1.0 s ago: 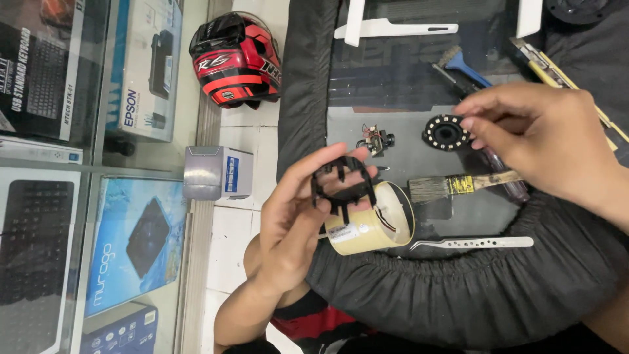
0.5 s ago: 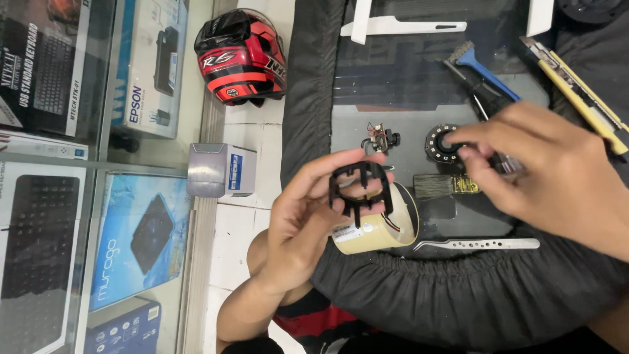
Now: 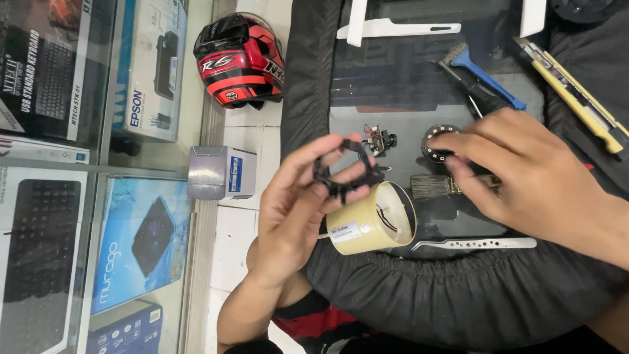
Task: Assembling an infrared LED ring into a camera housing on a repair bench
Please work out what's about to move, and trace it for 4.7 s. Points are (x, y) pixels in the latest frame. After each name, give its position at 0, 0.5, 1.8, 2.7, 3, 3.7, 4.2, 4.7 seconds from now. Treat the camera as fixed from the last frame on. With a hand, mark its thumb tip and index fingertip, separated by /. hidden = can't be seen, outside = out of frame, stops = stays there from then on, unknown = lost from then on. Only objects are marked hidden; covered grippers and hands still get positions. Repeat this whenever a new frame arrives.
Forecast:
black plastic pronged mounting bracket: (348, 169) (396, 218) (412, 222) (427, 208) (426, 250) (411, 290) (405, 261) (412, 266)
cream cylindrical camera housing: (371, 219) (371, 219) (371, 219) (376, 228) (370, 254) (383, 254) (385, 251) (393, 254)
left hand: (325, 184)/(335, 142) (372, 219)/(399, 194) (381, 233)/(390, 182) (365, 253)/(377, 195) (376, 267)/(385, 210) (384, 259)/(393, 214) (392, 257)/(395, 210) (390, 246)/(398, 214)
right hand: (453, 159)/(435, 143) (414, 252)/(418, 188) (445, 249)/(438, 187) (445, 233)/(457, 181) (441, 271)/(446, 220) (441, 317)/(423, 278) (420, 272)/(419, 235) (423, 281)/(432, 240)

